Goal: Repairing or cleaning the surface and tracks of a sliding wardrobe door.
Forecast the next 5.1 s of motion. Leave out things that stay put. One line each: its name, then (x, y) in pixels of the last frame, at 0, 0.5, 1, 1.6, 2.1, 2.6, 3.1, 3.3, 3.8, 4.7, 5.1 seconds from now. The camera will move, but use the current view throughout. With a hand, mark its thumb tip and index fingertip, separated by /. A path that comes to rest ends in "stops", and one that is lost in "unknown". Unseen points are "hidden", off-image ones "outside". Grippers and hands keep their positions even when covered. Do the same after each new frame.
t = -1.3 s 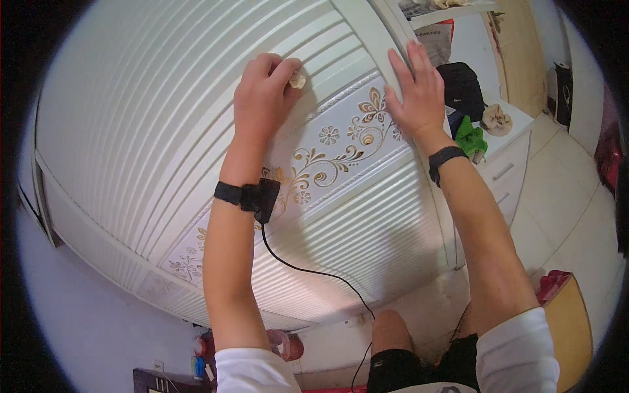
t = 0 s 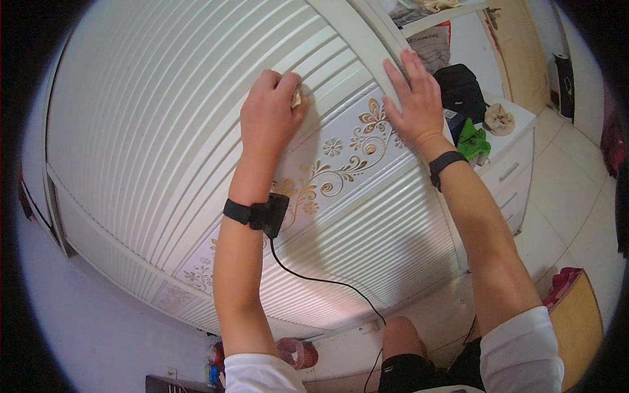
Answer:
crumpled beige wiping cloth: (296, 96) (292, 100) (340, 70) (346, 79) (341, 83) (340, 83) (339, 83) (339, 84) (341, 82) (354, 76) (335, 92)
left hand: (298, 101)/(296, 81) (291, 104)/(290, 86) (333, 70)/(337, 59) (339, 83)/(341, 74) (334, 86)/(332, 85) (344, 82)/(342, 79) (331, 90)/(342, 76) (330, 89)/(342, 76) (332, 88)/(341, 75) (346, 72)/(343, 70) (327, 88)/(325, 88)

